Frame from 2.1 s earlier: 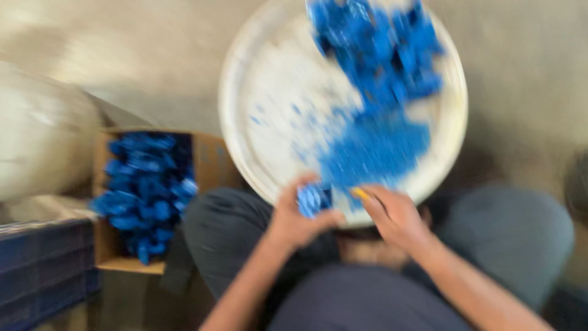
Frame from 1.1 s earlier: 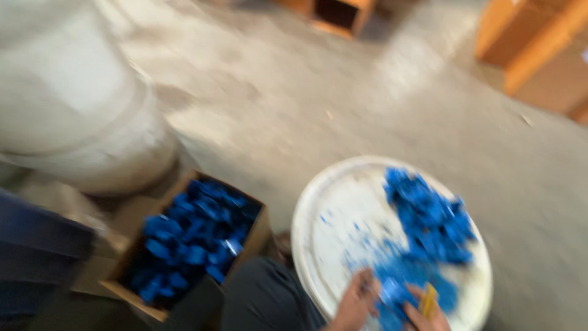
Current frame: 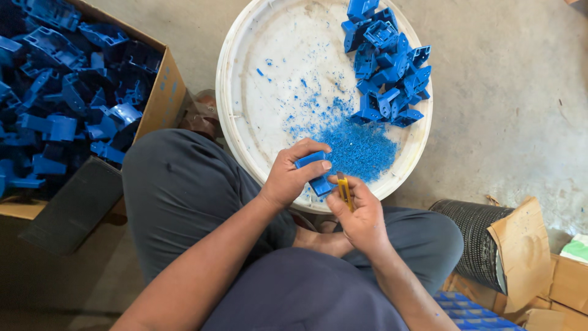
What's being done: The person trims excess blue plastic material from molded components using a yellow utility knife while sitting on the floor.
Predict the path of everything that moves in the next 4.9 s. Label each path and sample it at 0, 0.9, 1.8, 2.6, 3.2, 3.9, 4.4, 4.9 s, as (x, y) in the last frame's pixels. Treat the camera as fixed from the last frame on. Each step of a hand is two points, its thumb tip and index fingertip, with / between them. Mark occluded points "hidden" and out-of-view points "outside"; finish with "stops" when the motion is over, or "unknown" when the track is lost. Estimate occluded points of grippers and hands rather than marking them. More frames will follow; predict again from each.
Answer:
yellow utility knife: (345, 192) (374, 170) (341, 181) (360, 196) (358, 200) (337, 158) (344, 151) (352, 169)
blue molded plastic part: (315, 172) outside hidden hidden hidden hidden hidden hidden
blue molded plastic part: hidden hidden hidden (328, 54) (291, 119) (306, 151) (321, 145) (299, 135)
left hand: (327, 168)/(329, 156) outside (309, 115)/(307, 92) (330, 65)/(321, 56) (284, 114)/(287, 103) (310, 154)/(310, 144) (325, 150)/(323, 137) (303, 139)/(309, 131)
right hand: (331, 200)/(333, 181) (368, 165)/(366, 164) (333, 185)/(332, 173) (357, 207)/(354, 192) (360, 210)/(356, 188) (321, 155)/(327, 143) (331, 149)/(340, 148) (338, 170)/(343, 166)

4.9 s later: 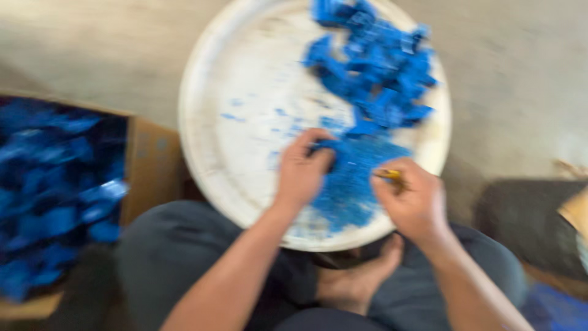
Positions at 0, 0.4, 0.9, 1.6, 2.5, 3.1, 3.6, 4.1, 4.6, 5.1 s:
yellow utility knife: (393, 176) (369, 171) (360, 184) (354, 189) (354, 187) (354, 189) (356, 187) (354, 191) (355, 189) (355, 197)
blue molded plastic part: (323, 150) (320, 172) (330, 181) (334, 187) (334, 186) (334, 186) (335, 186) stops
left hand: (329, 153)/(333, 143) (318, 137)/(323, 141) (336, 154)/(336, 146) (342, 159)/(341, 150) stops
right hand: (376, 181)/(382, 174) (366, 173)/(359, 159) (331, 218)/(347, 177) (327, 221)/(348, 187) (325, 216)/(353, 188) (325, 215)/(354, 191) (327, 213)/(354, 191) (324, 213)/(353, 192) (326, 210)/(353, 190) (326, 210)/(358, 206)

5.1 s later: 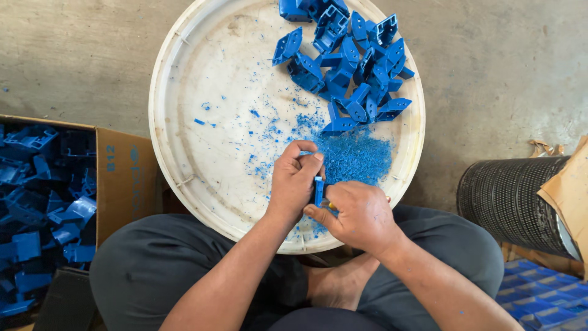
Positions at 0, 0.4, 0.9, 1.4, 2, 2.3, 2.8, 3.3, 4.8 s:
yellow utility knife: (334, 200) (334, 199) (332, 208) (351, 174) (342, 178) (338, 181) (337, 186) (334, 195) (330, 186)
blue molded plastic part: (317, 186) (317, 187) (315, 188) (323, 174) (318, 180) (318, 183) (319, 183) (311, 178) (312, 181)
left hand: (320, 156)/(318, 151) (319, 158)/(316, 152) (316, 155)/(314, 150) (313, 146)/(319, 165) (311, 153)/(319, 167) (310, 157)/(316, 173) (314, 156)/(317, 174) (307, 150)/(308, 169) (308, 144)/(309, 165)
right hand: (306, 215)/(337, 208) (307, 216)/(338, 204) (306, 212)/(340, 211) (327, 188)/(344, 177) (311, 208)/(338, 177) (307, 213)/(338, 184) (307, 214)/(336, 189) (310, 201)/(334, 201) (330, 187)/(326, 182)

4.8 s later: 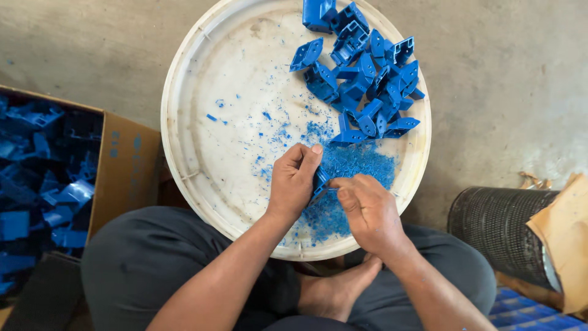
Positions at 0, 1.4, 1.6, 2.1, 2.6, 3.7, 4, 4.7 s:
yellow utility knife: (338, 188) (340, 180) (353, 174) (350, 184) (340, 192) (334, 201) (336, 196) (334, 201)
left hand: (318, 147)/(316, 167) (326, 150)/(318, 173) (320, 147)/(322, 162) (332, 156)/(325, 173) (330, 159)/(323, 177) (327, 153)/(322, 171) (326, 152)/(323, 171) (320, 152)/(317, 170)
right hand: (338, 189)/(333, 185) (337, 181)/(335, 174) (356, 174)/(348, 164) (318, 213)/(341, 182) (311, 219)/(339, 192) (309, 212)/(339, 204) (310, 212)/(338, 200) (308, 215)/(341, 207)

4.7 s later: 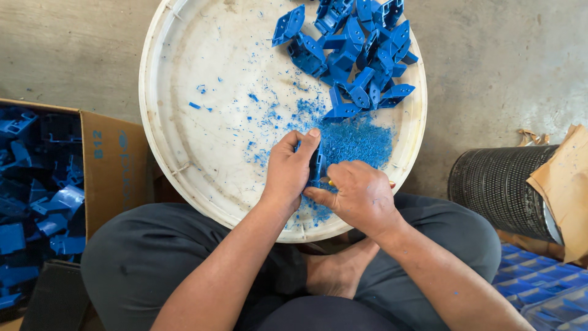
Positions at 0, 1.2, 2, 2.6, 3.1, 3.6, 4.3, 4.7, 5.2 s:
yellow utility knife: (332, 182) (351, 161) (346, 166) (342, 170) (338, 176) (345, 176) (342, 177) (338, 180) (346, 179)
left hand: (314, 132)/(312, 151) (308, 131)/(315, 150) (301, 122)/(303, 143) (313, 129)/(311, 147) (318, 132)/(312, 149) (315, 129)/(311, 145) (301, 126)/(307, 150) (300, 125)/(305, 153) (313, 132)/(314, 133)
right hand: (305, 198)/(339, 188) (347, 161)/(346, 167) (325, 186)/(334, 179) (315, 190)/(335, 168) (313, 193)/(334, 176) (318, 196)/(338, 183) (315, 196)/(339, 176) (314, 195)/(339, 185) (320, 188)/(334, 183)

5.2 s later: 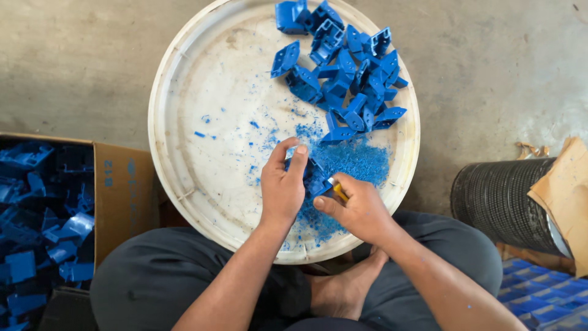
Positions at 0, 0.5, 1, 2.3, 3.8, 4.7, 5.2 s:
yellow utility knife: (340, 190) (341, 181) (332, 183) (331, 199) (341, 179) (330, 180) (327, 188)
blue molded plastic part: (312, 178) (313, 181) (313, 191) (314, 190) (313, 186) (309, 189) (309, 190)
left hand: (303, 149)/(305, 149) (309, 160)/(308, 152) (309, 167)/(309, 164) (310, 165)/(308, 167) (305, 161)/(308, 175) (301, 161)/(306, 176) (305, 164)/(305, 182)
right hand: (315, 202)/(330, 195) (320, 189)/(328, 181) (308, 225)/(329, 186) (305, 217)/(334, 202) (320, 185)/(330, 185) (306, 202)/(328, 186) (304, 202)/(329, 193)

